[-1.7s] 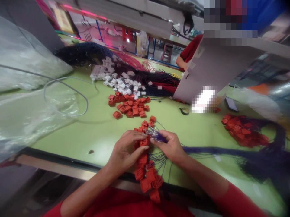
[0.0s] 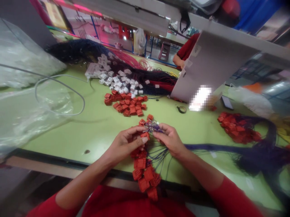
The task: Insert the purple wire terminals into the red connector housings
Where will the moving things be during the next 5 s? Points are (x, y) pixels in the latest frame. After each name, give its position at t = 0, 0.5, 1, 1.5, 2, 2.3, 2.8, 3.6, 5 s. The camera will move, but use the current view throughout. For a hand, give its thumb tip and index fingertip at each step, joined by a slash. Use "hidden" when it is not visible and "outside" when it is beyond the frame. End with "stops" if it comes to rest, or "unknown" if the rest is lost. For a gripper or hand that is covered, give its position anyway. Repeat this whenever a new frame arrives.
red connector housing: (145, 137) (145, 135) (144, 134) (142, 134) (139, 132) hidden hidden hidden hidden
red connector housing: hidden hidden hidden hidden hidden (126, 112) (135, 128) (139, 135) hidden
left hand: (148, 139)/(149, 130) (147, 135)/(148, 129) (143, 131)/(143, 130) (145, 134)/(142, 132) (138, 128)/(136, 126) (128, 117)/(127, 114) (140, 134)/(137, 124) (144, 141)/(141, 130) (137, 115)/(133, 116)
right hand: (152, 133)/(156, 134) (154, 132)/(156, 131) (153, 136)/(155, 135) (152, 138)/(154, 136) (152, 130)/(155, 132) (151, 129)/(154, 135) (150, 131)/(148, 129) (152, 135)/(154, 137) (151, 129)/(155, 132)

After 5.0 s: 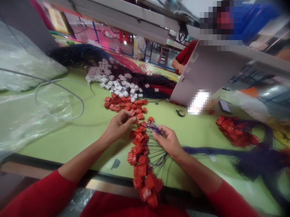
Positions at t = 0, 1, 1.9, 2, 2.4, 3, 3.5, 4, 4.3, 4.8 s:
purple wire bundle with metal terminals: (157, 130) (160, 134) (162, 127) (162, 127) (160, 126) (163, 131) (161, 135) (159, 137) (162, 128) (163, 129)
red connector housing: (135, 119) (143, 139) hidden hidden hidden hidden hidden hidden hidden hidden
red connector housing: (140, 116) (140, 116) (140, 116) (140, 116) (141, 115) (147, 133) (147, 137) (146, 139) hidden hidden
left hand: (137, 119)/(133, 120) (143, 142)/(148, 135) (138, 119)/(143, 116) (138, 119)/(144, 116) (142, 118)/(144, 116) (148, 137)/(149, 129) (149, 139)/(150, 136) (151, 141)/(152, 139) (132, 117)/(134, 112) (135, 118)/(135, 114)
right hand: (151, 133)/(155, 135) (154, 139)/(153, 140) (156, 127)/(155, 133) (155, 128)/(157, 133) (155, 129)/(159, 132) (156, 133)/(159, 136) (154, 138)/(159, 141) (154, 139)/(155, 140) (155, 129)/(155, 133) (154, 130)/(158, 136)

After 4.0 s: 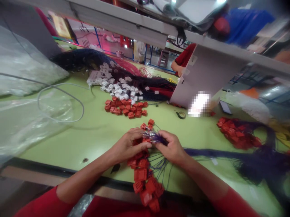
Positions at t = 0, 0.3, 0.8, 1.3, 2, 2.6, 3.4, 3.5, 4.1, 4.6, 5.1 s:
purple wire bundle with metal terminals: (159, 139) (162, 131) (163, 132) (160, 133) (161, 135) (158, 139) (160, 130) (161, 132) (160, 133) (161, 133) (163, 134)
red connector housing: hidden (130, 114) (131, 116) (144, 138) (143, 139) (146, 142) hidden hidden hidden hidden hidden
red connector housing: hidden hidden hidden hidden hidden hidden hidden hidden hidden (128, 128) (144, 140)
left hand: (151, 144)/(152, 142) (132, 120)/(134, 115) (135, 120)/(135, 116) (145, 142)/(150, 134) (145, 142)/(150, 134) (149, 144)/(152, 141) (120, 109)/(123, 103) (122, 113)/(125, 107) (131, 125)/(129, 126) (131, 130)/(131, 126) (145, 142)/(147, 134)
right hand: (154, 142)/(155, 143) (155, 132)/(155, 136) (154, 133)/(158, 138) (153, 135)/(156, 136) (155, 139)/(156, 141) (151, 142)/(152, 143) (155, 132)/(157, 137) (154, 133)/(157, 138) (153, 135)/(156, 137) (152, 137)/(155, 136) (153, 138)/(153, 135)

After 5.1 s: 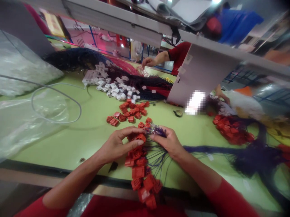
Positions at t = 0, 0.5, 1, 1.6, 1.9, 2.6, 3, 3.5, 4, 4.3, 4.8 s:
red connector housing: (114, 122) (114, 122) (114, 122) (114, 122) (114, 122) (114, 122) (115, 121) (131, 136) (135, 136) (139, 139) (141, 141)
left hand: (142, 140)/(144, 133) (139, 139)/(141, 132) (140, 139)/(139, 129) (138, 142)/(140, 135) (138, 143)/(141, 135) (136, 141)/(138, 135) (116, 125)/(118, 120) (134, 140)/(136, 132) (139, 140)/(140, 129) (141, 143)/(144, 134) (143, 145)/(146, 136)
right hand: (150, 136)/(150, 133) (149, 137)/(152, 138) (151, 134)/(153, 137) (150, 138)/(153, 140) (151, 141)/(155, 143) (152, 133)/(152, 137) (150, 132)/(152, 139) (149, 136)/(152, 136) (149, 137)/(153, 139) (148, 137)/(150, 136) (149, 133)/(152, 139)

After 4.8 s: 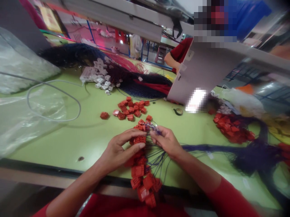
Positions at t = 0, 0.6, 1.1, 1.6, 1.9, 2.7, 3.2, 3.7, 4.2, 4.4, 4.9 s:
purple wire bundle with metal terminals: (157, 131) (159, 131) (158, 137) (156, 139) (155, 141) (156, 130) (158, 134) (156, 136) (161, 130) (157, 130) (156, 130)
red connector housing: (140, 140) (140, 139) (137, 140) (139, 142) (137, 145) hidden hidden hidden hidden hidden hidden
red connector housing: (104, 115) (104, 115) (104, 115) (104, 115) (104, 115) (105, 118) (134, 135) (135, 138) (133, 138) hidden hidden
left hand: (143, 143)/(146, 135) (142, 144)/(141, 136) (141, 144)/(144, 135) (143, 145)/(147, 139) (144, 147)/(148, 143) (104, 120)/(109, 117) (135, 139)/(134, 130) (138, 142)/(140, 133) (134, 136)/(133, 131) (123, 121)/(121, 118) (126, 121)/(123, 119)
right hand: (149, 132)/(152, 138) (150, 136)/(154, 136) (150, 141)/(154, 142) (150, 146)/(152, 145) (150, 148)/(150, 147) (149, 132)/(151, 137) (148, 135)/(153, 140) (148, 139)/(153, 143) (150, 130)/(153, 136) (150, 129)/(151, 138) (149, 131)/(153, 136)

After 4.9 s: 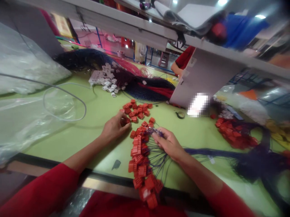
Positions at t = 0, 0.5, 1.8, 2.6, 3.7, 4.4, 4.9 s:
purple wire bundle with metal terminals: (159, 133) (162, 137) (160, 140) (158, 143) (158, 144) (161, 139) (159, 143)
red connector housing: (126, 121) (135, 135) (140, 143) (141, 144) (141, 145) (140, 142) (142, 145)
left hand: (130, 123)/(127, 121) (140, 138)/(137, 131) (143, 146)/(145, 137) (144, 147)/(144, 139) (145, 148)/(147, 140) (143, 145)/(143, 138) (147, 150)/(145, 140)
right hand: (153, 134)/(156, 138) (151, 138)/(154, 140) (149, 142)/(153, 143) (150, 145)/(151, 144) (150, 145)/(151, 145) (151, 142)/(154, 143) (152, 145)/(152, 144)

